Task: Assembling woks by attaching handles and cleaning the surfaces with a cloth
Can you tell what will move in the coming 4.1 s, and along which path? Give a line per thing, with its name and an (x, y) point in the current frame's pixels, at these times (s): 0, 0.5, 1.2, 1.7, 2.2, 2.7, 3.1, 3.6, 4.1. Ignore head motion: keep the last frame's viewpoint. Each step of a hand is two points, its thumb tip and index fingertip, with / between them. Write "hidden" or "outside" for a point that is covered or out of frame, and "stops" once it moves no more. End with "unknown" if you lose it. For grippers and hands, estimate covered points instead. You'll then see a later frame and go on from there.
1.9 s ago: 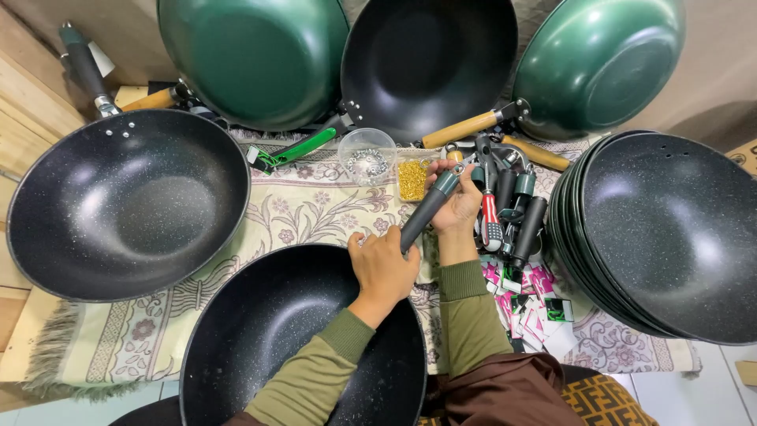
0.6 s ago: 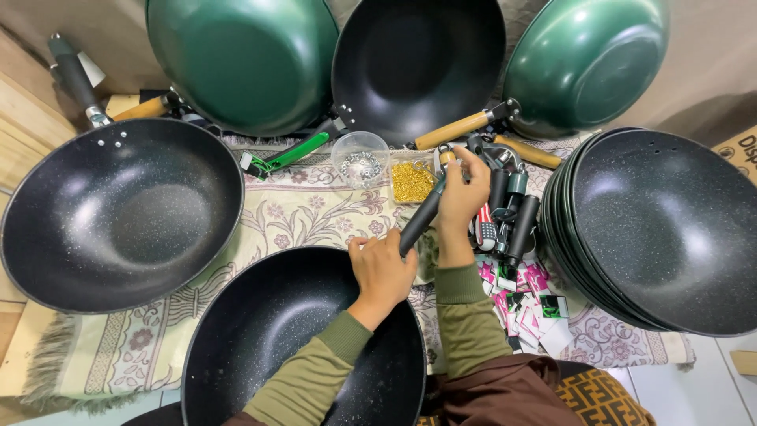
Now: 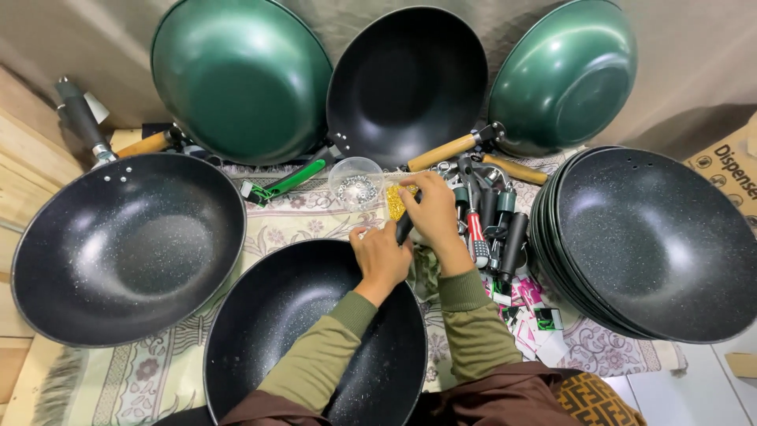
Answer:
thin tag fastener loop: hidden hidden hidden hidden (408, 181) (414, 176) (427, 180) (448, 198) (455, 208)
left hand: (403, 242)/(396, 235) (415, 244)/(404, 241) (399, 208)/(395, 207) (399, 211)/(394, 210) (404, 186)/(405, 189) (410, 186)/(408, 188) (426, 192)/(426, 180) (442, 200)/(442, 201) (457, 202)/(450, 207)
right hand: (399, 191)/(401, 185) (444, 187)/(430, 189) (412, 192)/(410, 193) (411, 202)/(408, 200) (415, 191)/(416, 190) (424, 181)/(426, 179) (430, 180)/(429, 178) (455, 194)/(450, 196) (450, 224)/(460, 206)

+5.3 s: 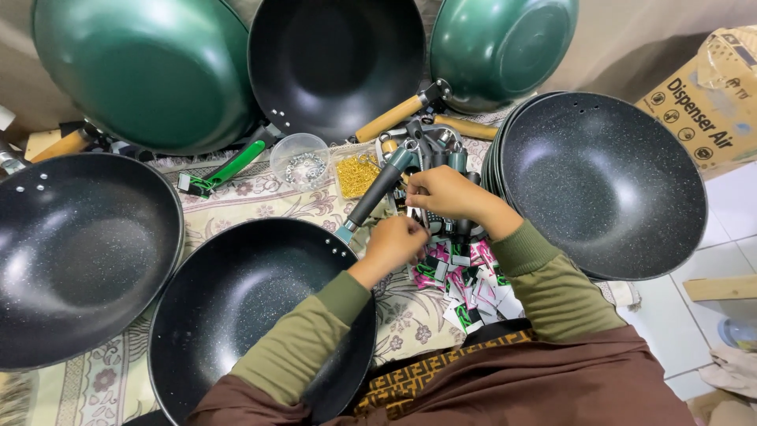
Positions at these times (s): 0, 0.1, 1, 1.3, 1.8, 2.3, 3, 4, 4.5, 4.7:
green, black and white paper tag: hidden hidden (408, 247) (355, 228) (352, 227) (354, 228) (355, 227) (349, 224) stops
thin tag fastener loop: (407, 195) (405, 195) (389, 199) (352, 228) (346, 236) (347, 237) (349, 238) (349, 227) stops
left hand: (424, 235)/(424, 245) (431, 251)/(426, 252) (403, 252)/(398, 248) (354, 234)/(350, 229) (342, 231)/(350, 229) (345, 231)/(350, 228) (344, 230)/(351, 228) (348, 232)/(351, 229) stops
right hand: (408, 200)/(414, 200) (405, 200)/(413, 203) (391, 201)/(394, 201) (356, 229)/(351, 228) (353, 237)/(347, 234) (354, 236)/(350, 233) (355, 236)/(352, 235) (352, 225)/(350, 223) stops

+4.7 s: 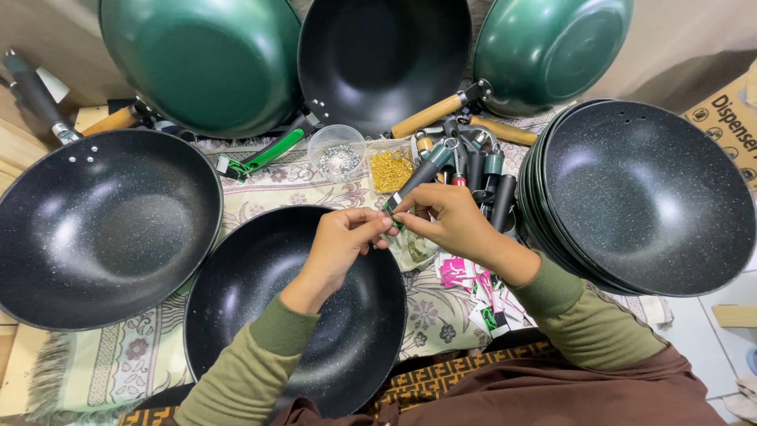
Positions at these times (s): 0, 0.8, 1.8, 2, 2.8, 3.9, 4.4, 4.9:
green, black and white paper tag: (393, 213) (381, 213) (364, 212) (370, 220) (375, 230) (387, 226) (398, 223) (421, 192)
thin tag fastener loop: (393, 217) (388, 212) (381, 207) (380, 214) (387, 222) (389, 215) (403, 196) (430, 166)
left hand: (393, 221)/(392, 219) (373, 220)/(377, 221) (350, 216)/(350, 229) (353, 217)/(353, 233) (370, 223)/(363, 232) (385, 214)/(383, 221) (401, 193)/(403, 206) (430, 162)/(429, 173)
right hand: (399, 213)/(396, 211) (399, 205)/(397, 207) (409, 200)/(413, 196) (405, 207)/(408, 202) (396, 220)/(398, 213) (392, 218)/(388, 200) (404, 200)/(402, 193) (432, 170)/(428, 165)

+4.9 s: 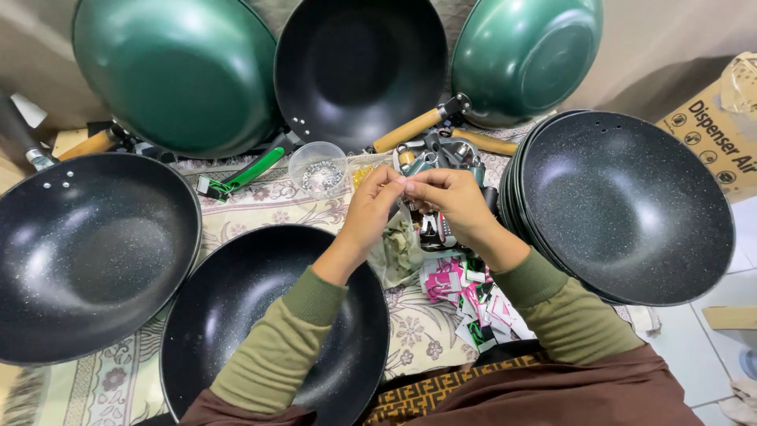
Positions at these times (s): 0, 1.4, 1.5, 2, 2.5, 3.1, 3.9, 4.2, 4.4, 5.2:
green, black and white paper tag: (396, 209) (415, 197) (414, 197) (425, 201) (425, 201) hidden hidden hidden hidden hidden
thin tag fastener loop: (405, 183) (427, 172) (426, 171) (428, 161) (428, 158) (429, 158) (423, 154) (430, 155) stops
left hand: (403, 180)/(404, 191) (392, 215)/(378, 199) (397, 200)/(383, 182) (425, 169)/(422, 157) (427, 159)/(425, 159) (430, 147)/(426, 148) (418, 147)/(417, 148) (426, 152)/(425, 149) (427, 153)/(423, 143) (428, 160)/(419, 139)
right hand: (406, 188)/(404, 181) (426, 167)/(428, 165) (427, 164)/(428, 163) (428, 162)/(427, 159) (427, 163)/(426, 160) (432, 157)/(433, 154) (429, 167)/(430, 154) (433, 159)/(436, 151) stops

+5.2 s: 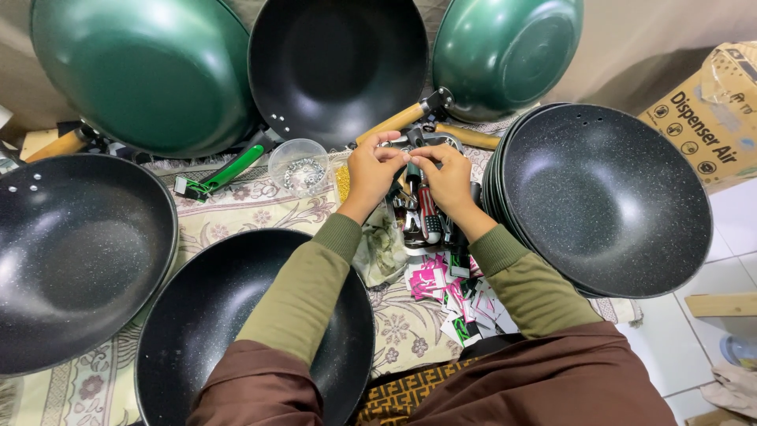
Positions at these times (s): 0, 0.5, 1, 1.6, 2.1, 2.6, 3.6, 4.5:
left hand: (408, 158)/(399, 136) (406, 156)/(401, 133) (409, 156)/(404, 138) (405, 155)/(412, 146) (407, 163)/(406, 148) (409, 160)/(405, 143) (407, 158)/(396, 143) (409, 154)/(407, 153)

